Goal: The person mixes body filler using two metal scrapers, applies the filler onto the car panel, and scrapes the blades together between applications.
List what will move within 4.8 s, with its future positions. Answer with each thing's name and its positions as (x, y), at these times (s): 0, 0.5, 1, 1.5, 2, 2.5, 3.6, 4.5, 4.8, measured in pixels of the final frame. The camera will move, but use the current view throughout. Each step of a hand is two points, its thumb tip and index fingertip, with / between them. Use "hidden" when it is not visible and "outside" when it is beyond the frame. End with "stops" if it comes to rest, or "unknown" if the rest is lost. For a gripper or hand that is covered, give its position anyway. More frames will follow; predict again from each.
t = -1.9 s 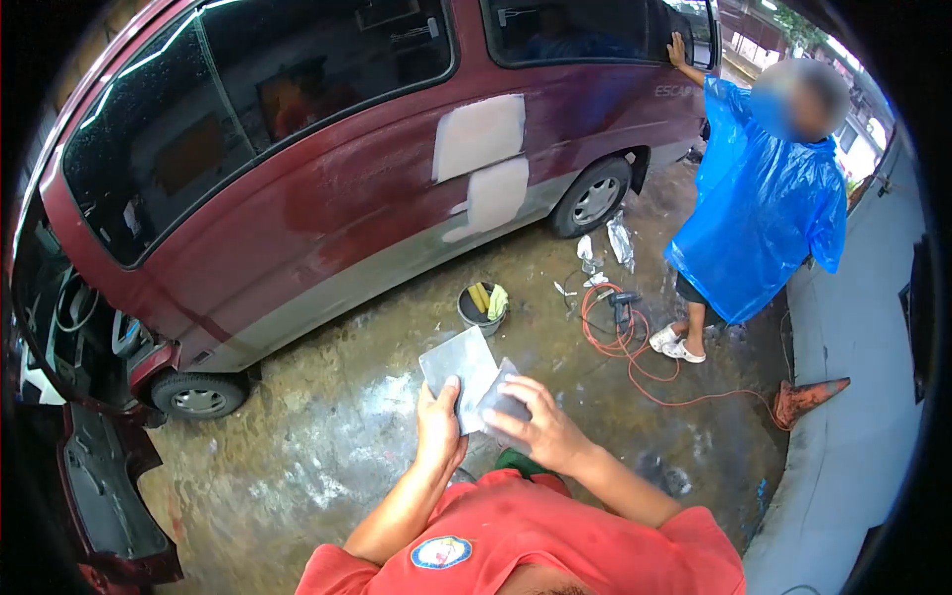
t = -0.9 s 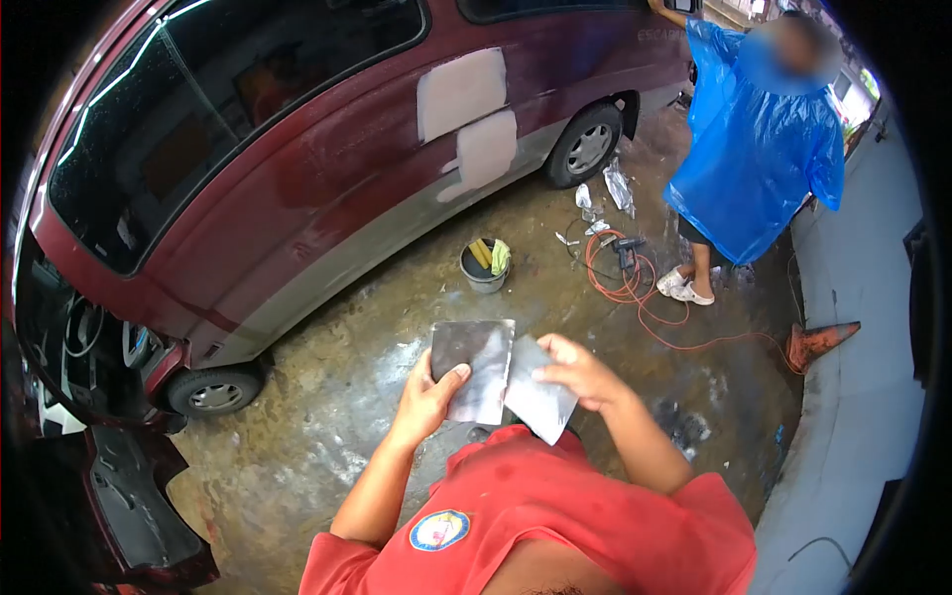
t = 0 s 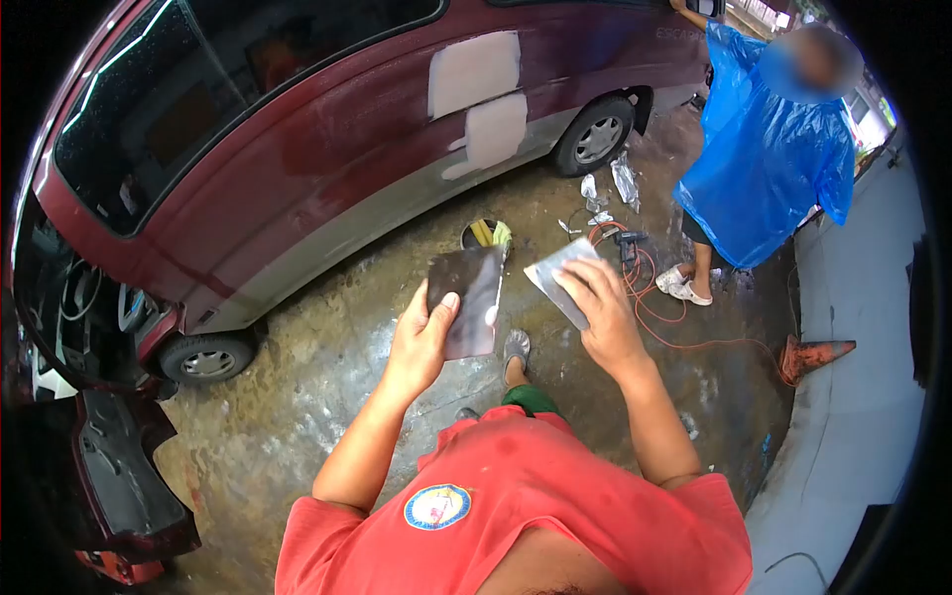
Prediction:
dark mottled metal scraper: (464, 302) (452, 283) (430, 288) (434, 313) (388, 274) (443, 282) (358, 283) (381, 78) (362, 59)
light grey metal scraper: (565, 283) (494, 324) (510, 331) (525, 315) (517, 297) (481, 308) (419, 312) (434, 79) (408, 103)
left hand: (452, 296)/(452, 274) (443, 286)/(436, 266) (410, 285)/(407, 269) (413, 307)/(419, 293) (368, 277)/(376, 267) (427, 278)/(426, 264) (344, 293)/(339, 275) (374, 84)/(372, 77) (360, 62)/(350, 53)
right hand: (584, 309)/(556, 277) (509, 350)/(481, 335) (516, 367)/(500, 337) (527, 338)/(523, 305) (526, 321)/(522, 273) (497, 332)/(479, 307) (432, 366)/(399, 328) (443, 97)/(420, 75) (417, 117)/(400, 99)

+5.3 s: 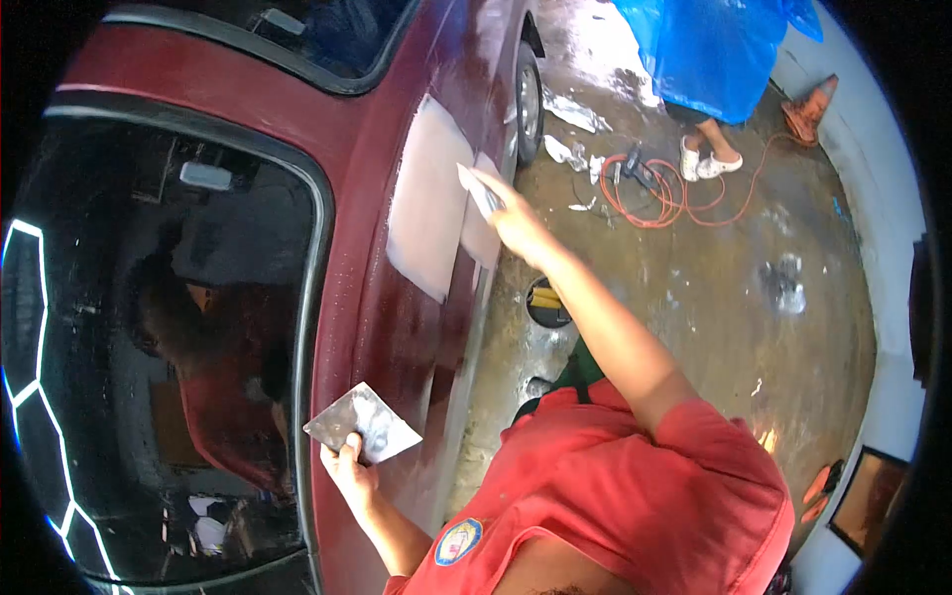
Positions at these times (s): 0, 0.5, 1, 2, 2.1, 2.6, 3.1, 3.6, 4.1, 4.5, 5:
dark mottled metal scraper: (363, 424) (400, 411) (397, 420) (404, 409) (403, 410) (409, 409) (413, 407) (407, 415) (441, 364) (484, 356) (412, 352)
light grey metal scraper: (480, 192) (444, 115) (420, 190) (439, 137) (436, 159) (424, 256) (440, 113) (405, 248) (514, 323) (563, 353) (503, 388)
left hand: (353, 438)/(339, 419) (389, 420)/(383, 405) (385, 432)/(377, 415) (391, 421)/(387, 402) (390, 423)/(386, 405) (397, 424)/(389, 403) (401, 421)/(391, 400) (395, 429)/(383, 409) (421, 374)/(426, 352) (467, 354)/(466, 331) (409, 375)/(392, 352)
right hand: (494, 217)/(472, 175) (463, 135)/(434, 105) (442, 213)/(411, 176) (456, 159)/(427, 124) (452, 181)/(421, 144) (445, 263)/(415, 229) (456, 137)/(431, 102) (426, 265)/(398, 227) (531, 350)/(490, 312) (571, 387)/(541, 365) (528, 395)/(482, 387)

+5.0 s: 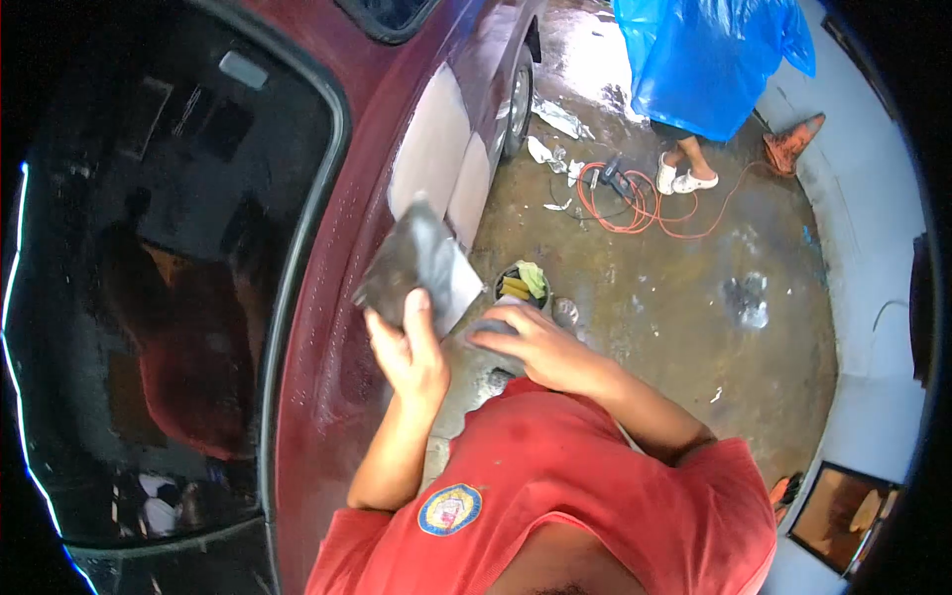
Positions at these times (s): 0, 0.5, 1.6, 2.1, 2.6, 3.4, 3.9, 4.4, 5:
dark mottled metal scraper: (418, 274) (410, 342) (410, 337) (413, 330) (397, 351) (459, 289) (391, 345) (379, 344) (371, 371)
light grey metal scraper: (497, 332) (474, 107) (453, 176) (466, 88) (422, 204) (518, 303) (478, 115) (467, 114) (421, 271)
left hand: (413, 296)/(396, 274) (400, 357)/(376, 343) (401, 349)/(372, 336) (406, 341)/(379, 326) (389, 363)/(368, 345) (443, 287)/(438, 272) (370, 346)/(348, 334) (356, 339)/(337, 331) (345, 373)/(338, 361)
right hand: (520, 343)/(477, 328) (487, 133)/(470, 101) (462, 205)/(448, 171) (477, 107)/(461, 80) (440, 221)/(419, 186) (534, 322)/(503, 294) (484, 139)/(480, 112) (472, 133)/(467, 105) (437, 289)/(425, 257)

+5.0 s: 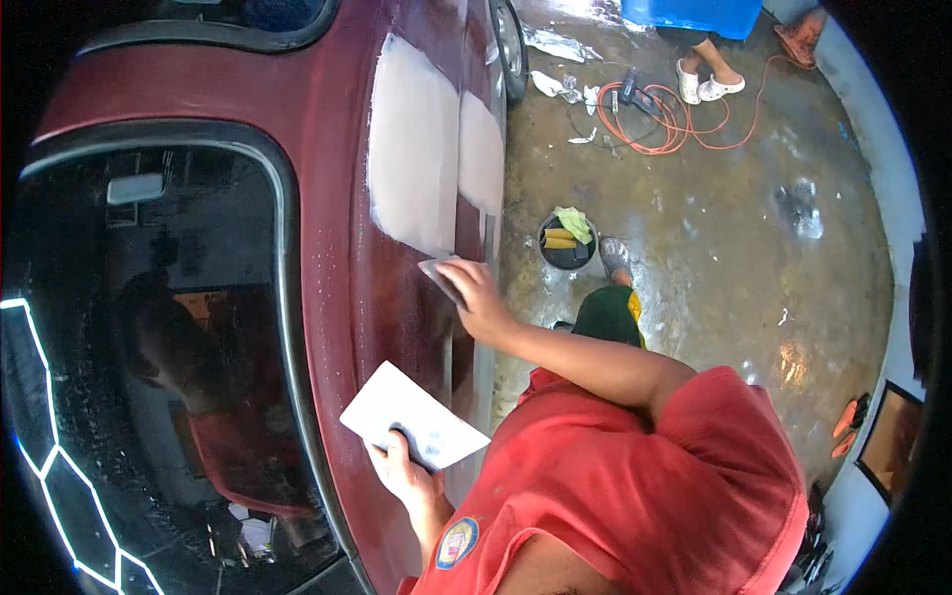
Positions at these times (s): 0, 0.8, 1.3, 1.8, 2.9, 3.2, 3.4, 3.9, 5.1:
dark mottled metal scraper: (411, 418) (619, 299) (856, 268) (897, 261) hidden hidden hidden hidden hidden
light grey metal scraper: (442, 281) (693, 302) (861, 285) (869, 310) (885, 316) hidden hidden hidden hidden
left hand: (382, 432)/(375, 412) (609, 301)/(597, 273) (854, 278)/(848, 248) (897, 268)/(891, 235) unknown
right hand: (466, 295)/(442, 266) (704, 338)/(682, 308) (854, 317)/(857, 293) (859, 341)/(864, 321) (880, 335)/(884, 315) unknown

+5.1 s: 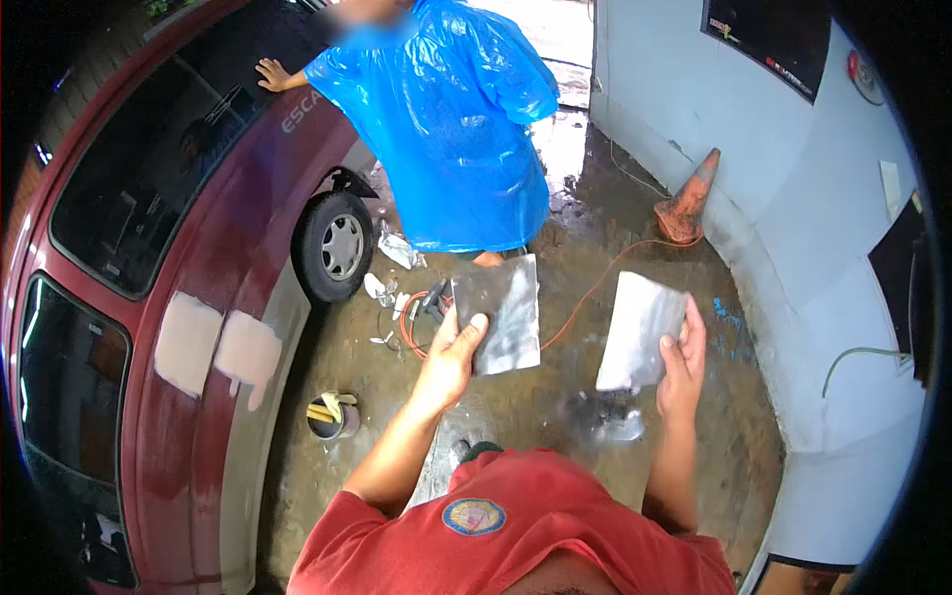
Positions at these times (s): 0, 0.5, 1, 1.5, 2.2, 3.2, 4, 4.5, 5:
dark mottled metal scraper: (497, 314) (524, 356) (497, 355) (448, 316) (479, 313) (427, 368) (485, 361) (559, 348) (553, 345)
light grey metal scraper: (641, 332) (626, 295) (548, 372) (582, 397) (523, 385) (513, 431) (649, 336) (604, 407) (619, 377)
left hand: (481, 316)/(482, 289) (510, 346)/(505, 313) (485, 348)/(479, 316) (438, 331)/(419, 295) (473, 335)/(434, 317) (406, 318)/(425, 327) (467, 361)/(466, 345) (547, 346)/(544, 328) (533, 345)/(526, 314)
right hand: (662, 339)/(677, 301) (634, 298)/(653, 231) (559, 374)/(559, 316) (586, 389)/(589, 350) (531, 381)/(510, 375) (523, 424)/(524, 380) (659, 357)/(668, 322) (594, 431)/(593, 421) (632, 389)/(619, 364)

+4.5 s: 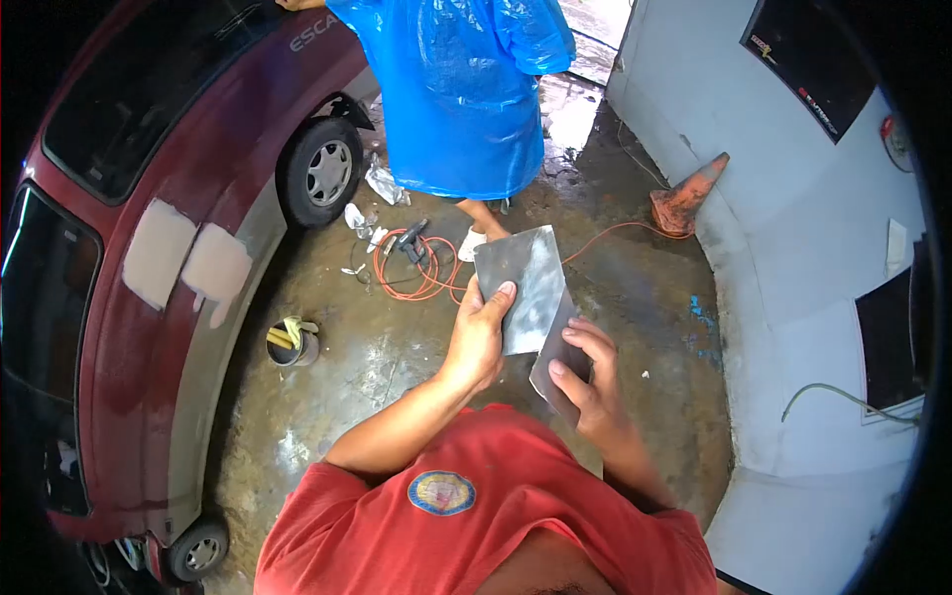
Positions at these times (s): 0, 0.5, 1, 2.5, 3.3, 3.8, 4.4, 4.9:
dark mottled metal scraper: (522, 287) (515, 278) (542, 296) (502, 333) (349, 459) (277, 513) (295, 491) outside
light grey metal scraper: (559, 357) (582, 337) (567, 332) (595, 388) (305, 431) (271, 517) (280, 539) (264, 572)
left hand: (509, 282)/(509, 264) (492, 272)/(492, 241) (526, 291)/(531, 268) (490, 332)/(483, 306) (337, 445)/(339, 428) (293, 527)/(302, 520) (316, 555)/(295, 535) (297, 592)/(284, 572)
right hand: (545, 383)/(544, 367) (593, 353)/(584, 323) (588, 335)/(605, 329) (603, 399)/(605, 394) (329, 429)/(328, 424) (301, 535)/(304, 535) (320, 498)/(308, 483) outside

